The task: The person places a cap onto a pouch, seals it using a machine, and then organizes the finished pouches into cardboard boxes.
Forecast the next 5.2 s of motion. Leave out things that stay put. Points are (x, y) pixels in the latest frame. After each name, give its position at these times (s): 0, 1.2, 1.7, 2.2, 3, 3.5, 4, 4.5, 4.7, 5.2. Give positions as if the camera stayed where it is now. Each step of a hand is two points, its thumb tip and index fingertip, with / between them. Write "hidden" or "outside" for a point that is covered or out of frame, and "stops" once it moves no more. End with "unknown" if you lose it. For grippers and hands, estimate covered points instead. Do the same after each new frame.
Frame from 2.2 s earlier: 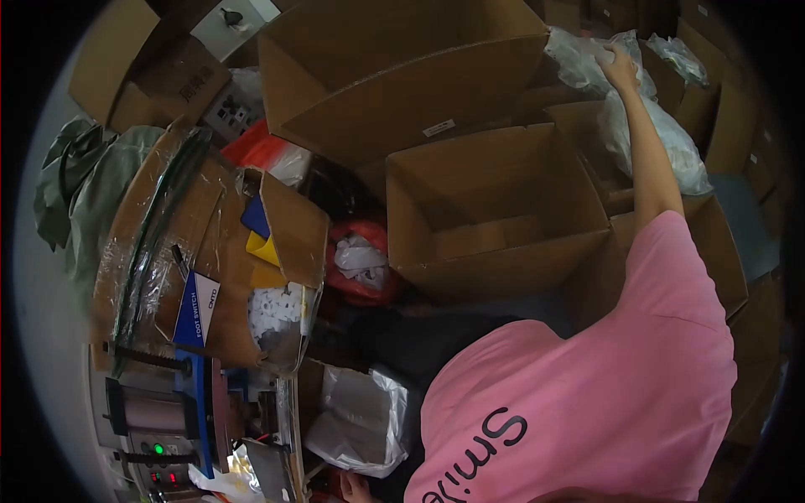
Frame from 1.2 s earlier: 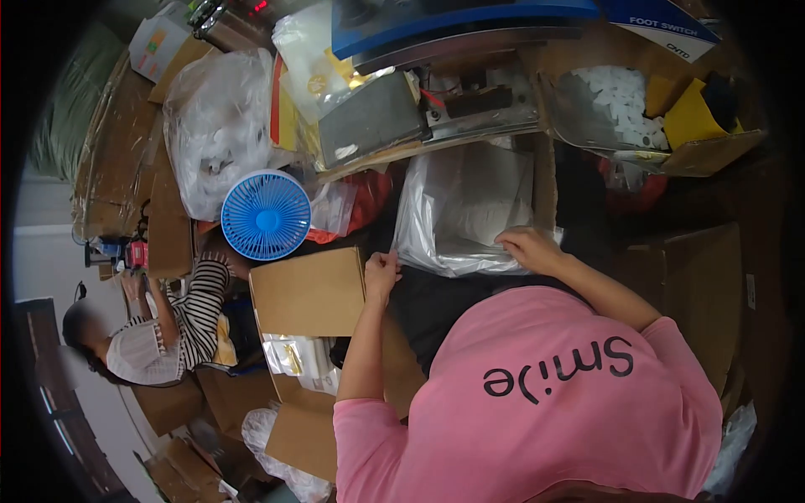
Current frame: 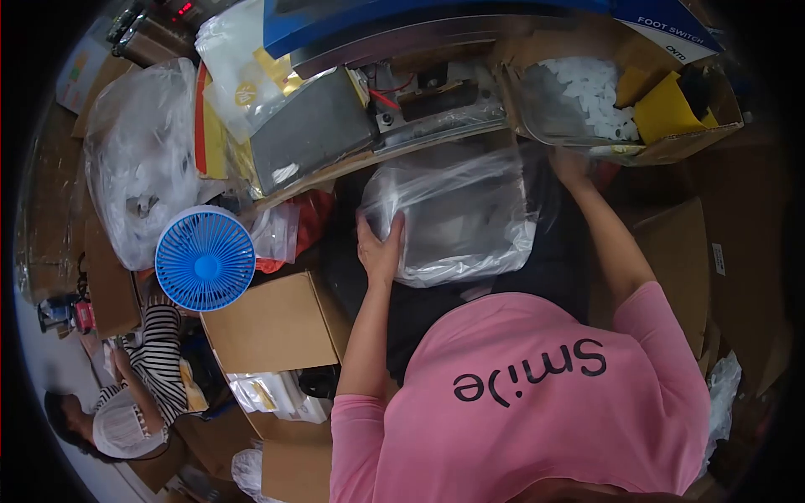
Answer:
box lined with clear plastic: (455, 214) (463, 221) (477, 219) (454, 204) (435, 202) stops
stack of pouches with brown label: hidden hidden hidden (268, 413) (292, 412) (294, 408) (288, 415) (297, 408) (296, 409) (291, 412)
left hand: (400, 217)/(361, 212) (375, 138)/(365, 133) (392, 140)/(385, 133) (356, 252)/(357, 237) (303, 411)/(306, 418) (298, 404)/(306, 412) (287, 413)/(296, 408) (294, 407)/(300, 406) (293, 410)/(298, 408) (280, 403)/(286, 406)
right hand: (546, 143)/(547, 135) (573, 116)/(561, 102) (565, 137)/(551, 128) (554, 134)/(543, 126) (584, 164)/(573, 159) (563, 169)/(561, 171) (558, 177)/(554, 178) (561, 170)/(558, 169) (571, 170)/(566, 168) (580, 154)/(577, 154)

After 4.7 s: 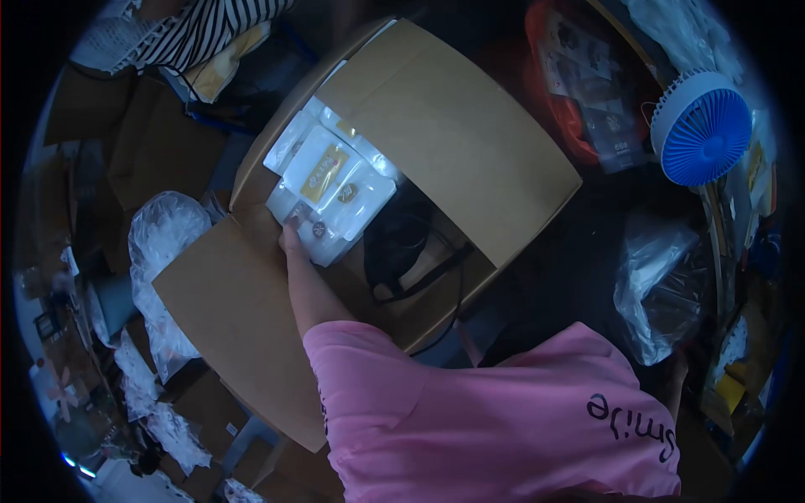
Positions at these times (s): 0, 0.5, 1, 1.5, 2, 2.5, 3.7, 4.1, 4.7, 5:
stack of pouches with brown label: (308, 223) (308, 223) (263, 280) (700, 402) (711, 383) (677, 407) (686, 392) (697, 411) (701, 407) (693, 401)
stack of pouches with gold label: hidden hidden hidden (720, 296) (695, 381) (642, 418) hidden hidden hidden hidden
left hand: (294, 215)/(295, 217) (297, 196)/(293, 204) (239, 280)/(245, 263) (677, 359)/(672, 317) (698, 337)/(686, 327) (679, 388)/(679, 359) (687, 368)/(677, 357) (694, 398)/(686, 372) (689, 426)/(703, 362) (683, 407)/(686, 373)
right hand: (676, 350)/(673, 344) (676, 345)/(673, 341) (669, 358)/(670, 349) (694, 383)/(686, 359) (705, 385)/(696, 375) (698, 334)/(677, 328) (707, 414)/(715, 340) (710, 439)/(733, 364) (711, 407)/(726, 369) (707, 394)/(716, 367)

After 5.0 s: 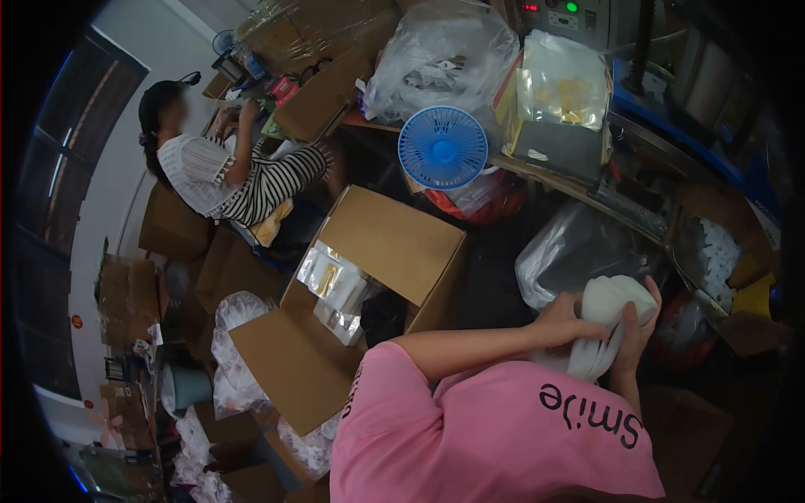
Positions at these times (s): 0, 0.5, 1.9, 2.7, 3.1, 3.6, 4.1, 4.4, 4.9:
stack of pouches with brown label: (609, 321) (592, 314) (599, 316) (592, 314) (588, 311) (618, 280) (603, 277) (581, 279) (589, 297)
left hand: (601, 334)/(601, 307) (585, 324)/(590, 301) (594, 323)/(601, 295) (585, 305)/(597, 272) (592, 301)/(591, 270) (545, 262)/(584, 269) (564, 270)/(584, 268) (538, 265)/(564, 260) (547, 289)/(563, 258)
right hand: (630, 304)/(647, 277) (617, 293)/(630, 274) (606, 344)/(626, 269) (645, 322)/(620, 277) (625, 320)/(619, 297) (652, 293)/(651, 273) (607, 323)/(629, 293) (660, 301)/(634, 269) (662, 294)/(657, 289)

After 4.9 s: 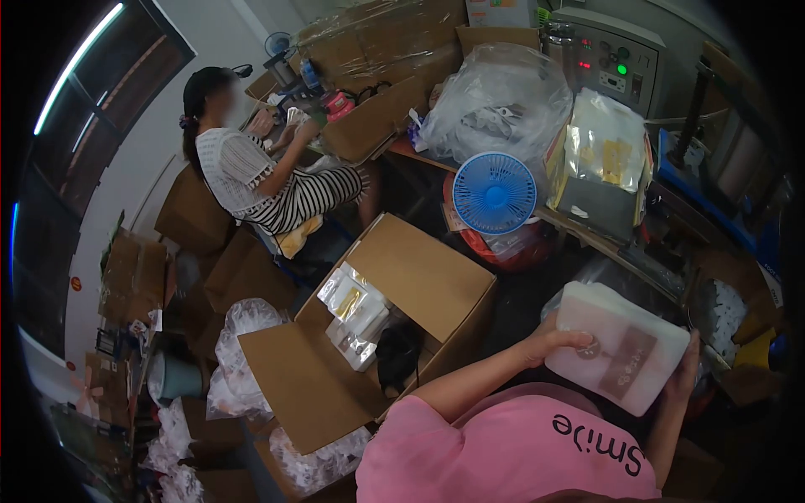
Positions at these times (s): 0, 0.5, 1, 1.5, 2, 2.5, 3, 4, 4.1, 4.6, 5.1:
stack of pouches with brown label: (616, 347) (617, 306) (633, 231) (624, 137) (608, 130) (643, 138) (634, 156) (669, 172) stops
clear printed pouch: hidden hidden hidden hidden hidden hidden hidden (650, 218) (648, 215) (670, 265) (670, 298)
white plastic spout cap: hidden hidden hidden hidden hidden hidden hidden hidden hidden (722, 306) (666, 296)
left hand: (583, 337)/(596, 311) (593, 325)/(572, 273) (553, 243)/(538, 221) (591, 153)/(579, 144) (585, 145)/(576, 123) (605, 155)/(609, 118) (610, 178)/(620, 161) (600, 240)/(620, 224) (601, 239)/(620, 224) (629, 274)/(625, 274) (633, 310)/(633, 311)
right hand: (679, 347)/(674, 343) (601, 337)/(604, 329) (686, 353)/(686, 358) (668, 347)/(673, 351) unknown

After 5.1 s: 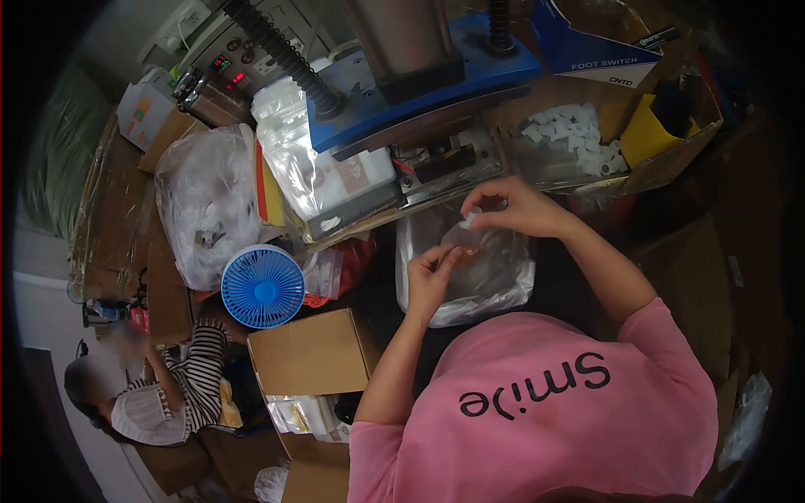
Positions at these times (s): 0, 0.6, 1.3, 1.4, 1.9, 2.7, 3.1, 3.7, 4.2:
clear printed pouch: (460, 248) (466, 209) (462, 208) (462, 208) hidden hidden hidden hidden hidden
clear printed pouch: hidden hidden (385, 214) (423, 223) (456, 225) (470, 213) (457, 211) (457, 211) hidden
clear printed pouch: hidden hidden hidden hidden hidden hidden hidden (398, 224) (466, 240)
white plastic spout cap: (469, 221) (461, 199) (451, 175) (450, 171) hidden hidden hidden hidden hidden
white plastic spout cap: hidden hidden (520, 150) (498, 175) (481, 183) (445, 147) (444, 152) (442, 160) hidden
white plastic spout cap: hidden hidden hidden hidden hidden hidden hidden (525, 149) (461, 189)
left hand: (457, 251)/(460, 248) (440, 183)/(446, 189) (384, 235)/(384, 235) (423, 241)/(420, 243) (454, 238)/(454, 237) (450, 190)/(453, 195) (406, 187)/(399, 180) (394, 242)/(392, 238) (444, 234)/(449, 232)
right hand: (478, 231)/(469, 217) (535, 146)/(532, 129) (528, 160)/(524, 145) (510, 179)/(506, 162) (488, 193)/(480, 178) (526, 157)/(518, 140) (550, 149)/(547, 135) (533, 154)/(530, 141) (478, 199)/(468, 184)

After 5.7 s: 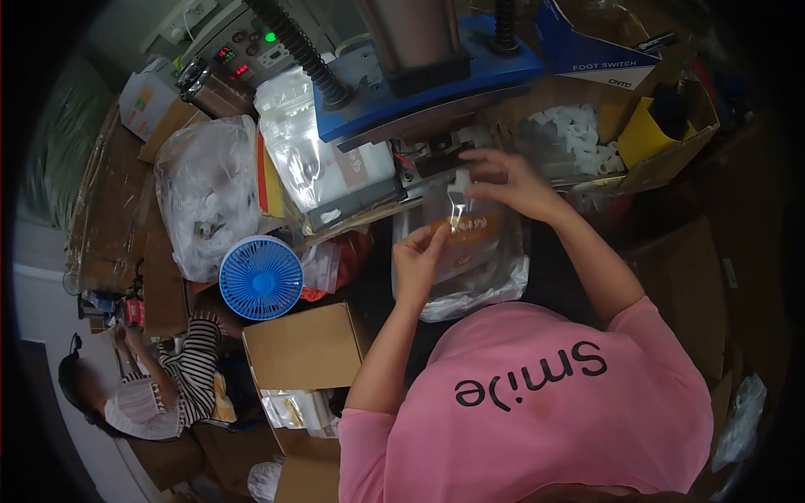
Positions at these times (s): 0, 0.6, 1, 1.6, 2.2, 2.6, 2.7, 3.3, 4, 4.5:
clear printed pouch: (465, 234) (461, 201) (461, 201) hidden hidden hidden hidden hidden hidden hidden
clear printed pouch: hidden (363, 168) (356, 194) (470, 243) (461, 208) (464, 200) (464, 200) hidden hidden hidden
clear printed pouch: hidden hidden hidden hidden hidden (347, 195) (367, 202) (459, 239) (462, 203) (462, 203)
clear printed pouch: hidden hidden hidden hidden hidden hidden hidden hidden (359, 164) (397, 215)
white plastic spout cap: hidden (546, 145) (535, 137) (474, 203) hidden hidden hidden hidden hidden hidden
white plastic spout cap: hidden hidden hidden hidden hidden (543, 141) (547, 132) (469, 207) hidden hidden
white plastic spout cap: hidden hidden hidden hidden hidden hidden hidden hidden (545, 172) (516, 164)
left hand: (445, 227)/(448, 227) (395, 178)/(376, 166) (358, 227)/(358, 224) (453, 240)/(454, 239) (424, 183)/(427, 188) (354, 227)/(351, 215) (362, 229)/(364, 221) (449, 247)/(451, 243) (396, 180)/(392, 178) (389, 236)/(387, 234)
right hand: (473, 191)/(466, 176) (555, 156)/(556, 141) (539, 151)/(533, 134) (487, 217)/(476, 199) (541, 161)/(543, 151) (543, 154)/(538, 140) (550, 143)/(544, 132) (475, 223)/(459, 204) (546, 177)/(541, 167) (522, 167)/(522, 154)

